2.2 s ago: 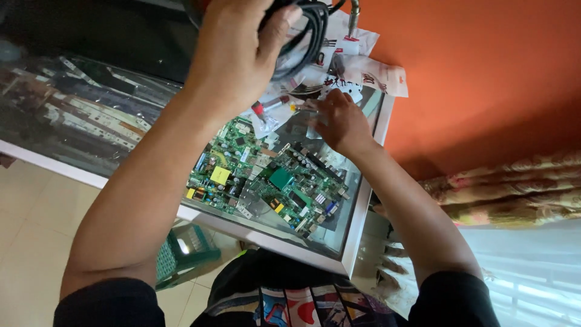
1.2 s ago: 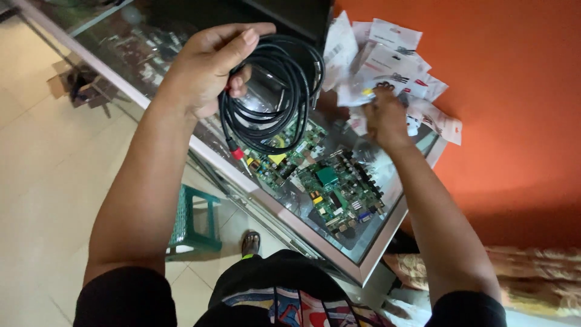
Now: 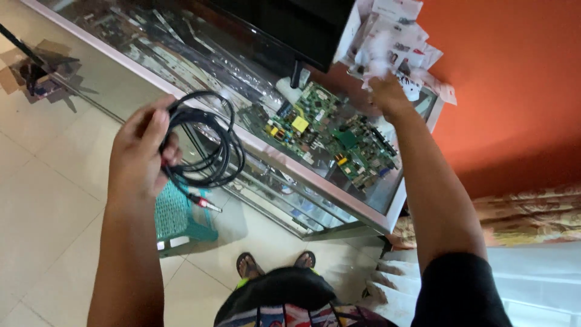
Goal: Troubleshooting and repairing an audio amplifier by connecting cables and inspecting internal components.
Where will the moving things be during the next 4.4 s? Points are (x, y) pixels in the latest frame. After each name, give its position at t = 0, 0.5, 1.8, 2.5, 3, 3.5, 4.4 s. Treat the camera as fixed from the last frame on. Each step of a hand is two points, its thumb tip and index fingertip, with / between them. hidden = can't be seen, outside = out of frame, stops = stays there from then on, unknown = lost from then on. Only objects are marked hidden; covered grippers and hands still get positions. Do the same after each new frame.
coiled black audio cable: (203, 144) (190, 238) outside outside (187, 285) (220, 269) (163, 319)
white plastic packet: (378, 59) (249, 178) outside (100, 291) (193, 249) (237, 236) (200, 292)
metal audio plug with yellow band: hidden hidden outside (138, 292) (213, 249) (267, 232) (233, 278)
left hand: (162, 114)/(171, 100) (172, 208)/(184, 198) outside (66, 301)/(89, 299) (180, 249)/(188, 249) (216, 242)/(219, 260) (163, 275)/(184, 274)
right hand: (362, 93)/(369, 80) (250, 197)/(255, 208) outside (107, 305)/(130, 295) (192, 271)/(206, 257) (253, 235)/(257, 245) (217, 284)/(226, 292)

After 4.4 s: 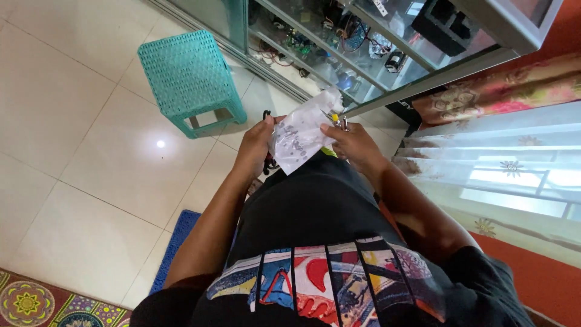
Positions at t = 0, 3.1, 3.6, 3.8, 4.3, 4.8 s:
coiled black audio cable: (269, 159) hidden hidden hidden (276, 129) (155, 116)
white plastic packet: (302, 134) hidden hidden hidden (246, 114) (201, 105)
metal audio plug with yellow band: (339, 120) hidden hidden hidden outside (242, 90)
right hand: (323, 125)/(329, 135) outside outside outside outside (223, 100)/(237, 101)

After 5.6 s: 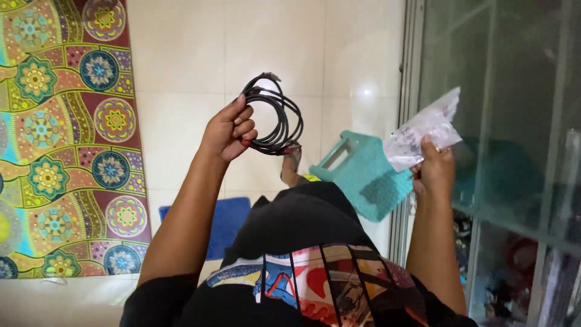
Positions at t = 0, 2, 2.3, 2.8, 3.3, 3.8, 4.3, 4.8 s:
coiled black audio cable: (272, 118) outside outside outside outside outside outside outside
white plastic packet: (422, 134) outside outside outside outside outside outside outside
left hand: (245, 97)/(238, 110) outside outside outside outside outside outside outside
right hand: (426, 136)/(427, 145) outside outside outside outside outside outside outside

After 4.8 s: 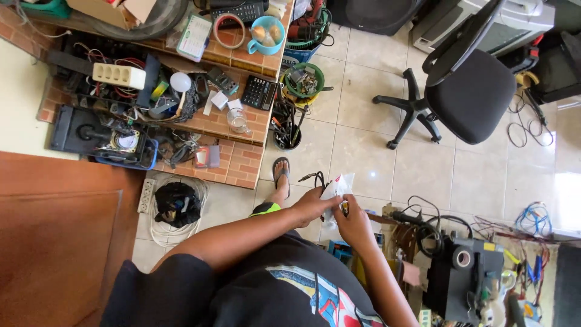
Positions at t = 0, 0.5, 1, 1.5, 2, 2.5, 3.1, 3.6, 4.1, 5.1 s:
coiled black audio cable: (315, 182) (336, 135) (360, 99) hidden hidden hidden outside outside outside outside
white plastic packet: (336, 193) (357, 141) (384, 104) (499, 38) outside outside outside outside outside outside
metal audio plug with yellow band: (345, 207) (364, 138) (402, 97) (517, 41) outside outside outside hidden hidden hidden
metal audio plug with red band: hidden hidden (404, 110) (504, 107) outside outside outside hidden hidden hidden
left hand: (346, 197)/(335, 196) (358, 137)/(351, 141) (392, 100)/(381, 107) (517, 34)/(502, 42) outside outside outside outside outside outside
right hand: (333, 209)/(338, 201) (362, 140)/(367, 130) (401, 98)/(405, 97) (517, 39)/(520, 35) outside outside outside outside outside outside

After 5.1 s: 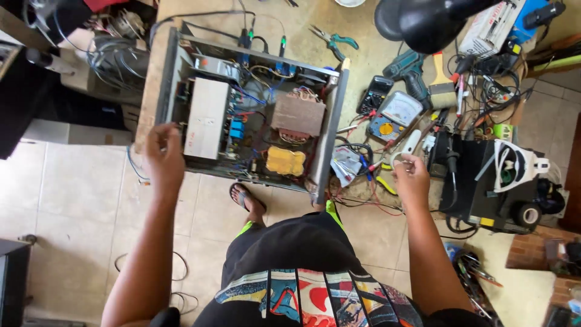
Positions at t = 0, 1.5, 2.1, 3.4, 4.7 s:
left hand: (178, 133)/(174, 127) (148, 104)/(154, 118) (148, 104)/(154, 118) (148, 104)/(152, 113) (149, 105)/(157, 119)
right hand: (394, 161)/(399, 154) (251, 39)/(262, 42) (251, 33)/(258, 40) (240, 23)/(256, 29) (253, 14)/(259, 30)

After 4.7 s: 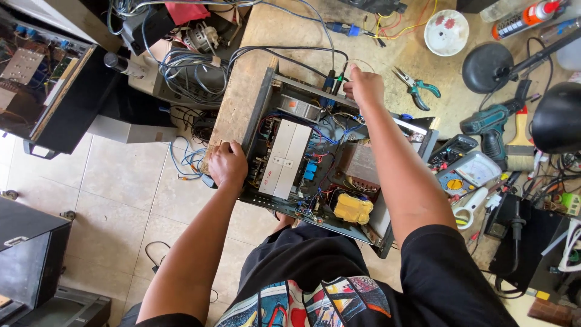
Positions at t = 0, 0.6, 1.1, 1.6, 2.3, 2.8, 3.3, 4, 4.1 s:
right hand: (352, 66)/(350, 79) (430, 141)/(439, 142) (422, 135)/(418, 143) (431, 138)/(428, 142) (428, 138)/(434, 142) (424, 135)/(427, 141) (425, 138)/(427, 144) stops

